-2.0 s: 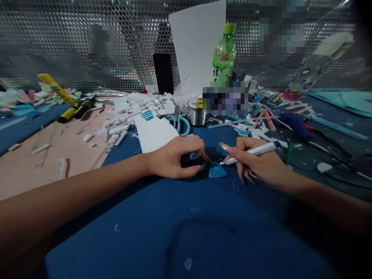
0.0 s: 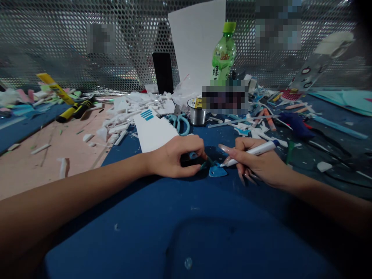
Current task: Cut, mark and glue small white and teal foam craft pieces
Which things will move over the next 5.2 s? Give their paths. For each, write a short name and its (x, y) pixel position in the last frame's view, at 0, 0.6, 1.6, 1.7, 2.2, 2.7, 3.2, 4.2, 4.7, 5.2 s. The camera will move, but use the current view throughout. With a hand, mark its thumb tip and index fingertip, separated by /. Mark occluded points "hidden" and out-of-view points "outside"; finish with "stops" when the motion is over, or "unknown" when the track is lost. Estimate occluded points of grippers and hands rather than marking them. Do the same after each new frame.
translucent blue marker cap: (192, 156) (192, 156) (192, 156) (193, 156) (192, 155) (192, 155) (193, 155) (198, 153) (197, 152) (192, 163)
left hand: (200, 167)/(196, 163) (201, 166)/(196, 162) (200, 166)/(195, 162) (200, 166)/(195, 162) (201, 166)/(196, 162) (200, 166)/(196, 163) (201, 167)/(196, 163) (203, 182)/(200, 158) (201, 171)/(199, 158) (195, 170)/(194, 169)
right hand: (227, 151)/(243, 161) (227, 151)/(243, 160) (230, 151)/(249, 163) (231, 150)/(248, 161) (230, 149)/(248, 160) (229, 153)/(250, 163) (229, 152)/(248, 164) (230, 150)/(245, 161) (236, 144)/(248, 157) (231, 143)/(243, 157)

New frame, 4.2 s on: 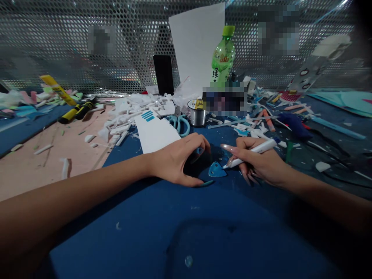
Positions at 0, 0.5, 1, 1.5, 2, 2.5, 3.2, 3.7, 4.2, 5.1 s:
translucent blue marker cap: (198, 153) (197, 152) (193, 163) (191, 163) (191, 158) (191, 155) stops
left hand: (203, 182)/(200, 158) (201, 171)/(199, 158) (195, 170)/(194, 169) (194, 167)/(192, 169) (191, 165)/(190, 165) (189, 162)/(191, 162) stops
right hand: (229, 150)/(244, 161) (235, 144)/(247, 157) (230, 144)/(243, 157) stops

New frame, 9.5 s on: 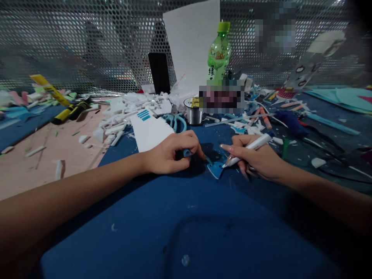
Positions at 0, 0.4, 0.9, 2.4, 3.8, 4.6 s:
white marker pen: (247, 151) (247, 151) (245, 153) (243, 154) (245, 149) (256, 139)
translucent blue marker cap: (187, 153) (187, 153) (187, 153) (184, 153) (185, 153) (182, 139)
left hand: (183, 159)/(186, 160) (184, 159)/(186, 160) (184, 159)/(187, 160) (184, 159)/(183, 160) (184, 158)/(182, 159) (185, 150)/(182, 148)
right hand: (225, 147)/(244, 158) (225, 147)/(243, 158) (224, 150)/(240, 160) (222, 153)/(238, 160) (226, 143)/(241, 156) (242, 128)/(242, 142)

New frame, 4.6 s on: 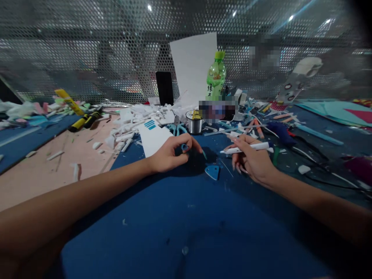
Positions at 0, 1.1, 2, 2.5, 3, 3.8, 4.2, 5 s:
white marker pen: (246, 148) (232, 159) (251, 215) (245, 162) (259, 134) (272, 127) (272, 121) (275, 126)
translucent blue marker cap: (184, 147) (199, 155) (216, 204) (213, 160) (241, 129) (254, 120) (251, 113) (254, 116)
left hand: (187, 157)/(184, 154) (195, 157)/(201, 155) (223, 215)/(213, 202) (215, 172)/(212, 161) (217, 181)/(209, 150) (221, 144)/(216, 129) (238, 141)/(239, 129) (229, 179)/(226, 157)
right hand: (234, 139)/(235, 150) (228, 160)/(219, 157) (253, 212)/(270, 224) (253, 154)/(258, 178) (269, 126)/(263, 148) (281, 117)/(274, 133) (285, 115)/(276, 131) (284, 117)/(281, 132)

